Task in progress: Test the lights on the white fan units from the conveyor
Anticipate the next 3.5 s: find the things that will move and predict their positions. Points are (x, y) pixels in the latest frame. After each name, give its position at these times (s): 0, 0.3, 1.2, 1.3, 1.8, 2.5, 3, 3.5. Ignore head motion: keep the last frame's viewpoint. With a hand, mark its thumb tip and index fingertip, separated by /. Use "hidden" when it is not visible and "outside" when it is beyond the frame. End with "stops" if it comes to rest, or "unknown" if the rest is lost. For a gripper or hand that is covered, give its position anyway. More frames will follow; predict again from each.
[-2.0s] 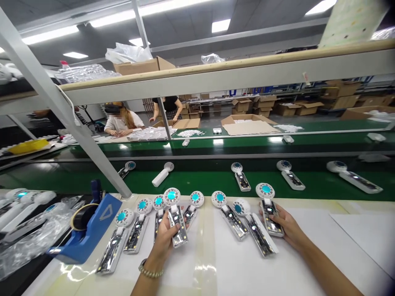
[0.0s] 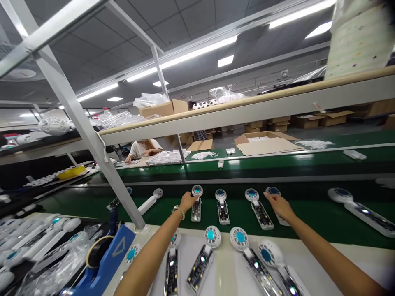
white handheld fan unit: (196, 203) (153, 211) stops
white handheld fan unit: (222, 206) (218, 204) (172, 255) (168, 256) (174, 258) (182, 253) (184, 252) (187, 251)
white handheld fan unit: (278, 206) (272, 205) (284, 251) (299, 269) (303, 273) (300, 270) (297, 265) (295, 264)
left hand: (203, 193)/(198, 195) (221, 201)/(219, 202) (191, 248)/(188, 233) (191, 248)/(188, 233) (195, 250)/(192, 237) (198, 251)/(194, 238) (198, 253)/(195, 238) (200, 257)/(197, 240)
right hand: (266, 195)/(269, 200) (272, 208)/(277, 213) (299, 241)/(297, 227) (319, 259)/(315, 240) (321, 266)/(320, 249) (321, 264)/(320, 250) (322, 268)/(321, 250) (317, 270)/(322, 248)

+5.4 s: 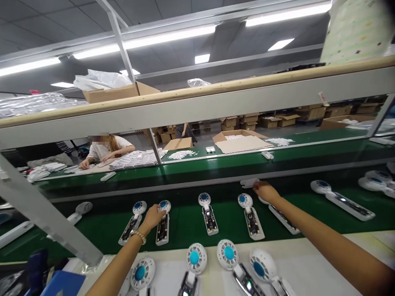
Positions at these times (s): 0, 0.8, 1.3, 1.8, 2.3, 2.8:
white handheld fan unit: (163, 222) (144, 221) stops
white plastic cover: (249, 183) (248, 184) (243, 190) (259, 225) (255, 242) (242, 249)
left hand: (165, 211)/(163, 209) (229, 189)/(228, 187) (227, 187)/(226, 189) (235, 231)/(234, 233) (224, 246)/(226, 247) (224, 236)/(229, 232)
right hand: (251, 189)/(252, 188) (249, 189)/(249, 186) (251, 195)/(251, 199) (274, 234)/(268, 243) (271, 253)/(268, 263) (261, 255)/(256, 266)

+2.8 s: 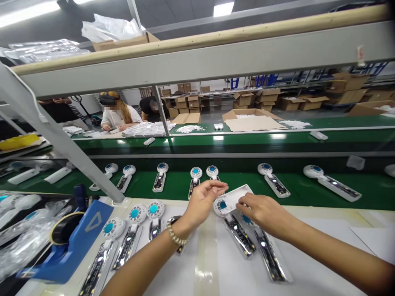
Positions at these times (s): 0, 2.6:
white plastic cover: (234, 199) (205, 154)
left hand: (220, 187)/(225, 185) (133, 216)/(140, 211)
right hand: (248, 205)/(243, 213) (176, 169)/(184, 173)

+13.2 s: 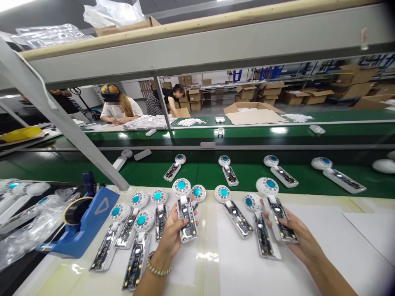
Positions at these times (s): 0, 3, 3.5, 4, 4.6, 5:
white handheld fan unit: (185, 209) (118, 160) (118, 160) (118, 160) hidden hidden
white handheld fan unit: (276, 210) (128, 156) stops
white handheld fan unit: (228, 170) (164, 178) (185, 208) stops
white handheld fan unit: (280, 171) (274, 179) (295, 210) (296, 211) (292, 211) (292, 212)
left hand: (190, 217)/(187, 199) (173, 172)/(172, 174) (192, 208)/(187, 198) stops
right hand: (280, 216)/(270, 200) (271, 183)/(268, 176) (290, 213)/(287, 203) (291, 216)/(281, 204) (287, 215)/(285, 203) (290, 217)/(286, 205)

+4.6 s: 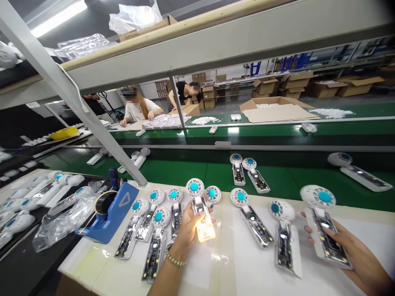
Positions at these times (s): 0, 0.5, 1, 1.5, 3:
white handheld fan unit: (201, 210) (200, 209) (200, 208) (200, 208) (216, 166)
left hand: (206, 212)/(202, 200) (206, 211)/(201, 199) (207, 215)/(202, 199) (207, 215)/(201, 199) (220, 154)/(219, 159)

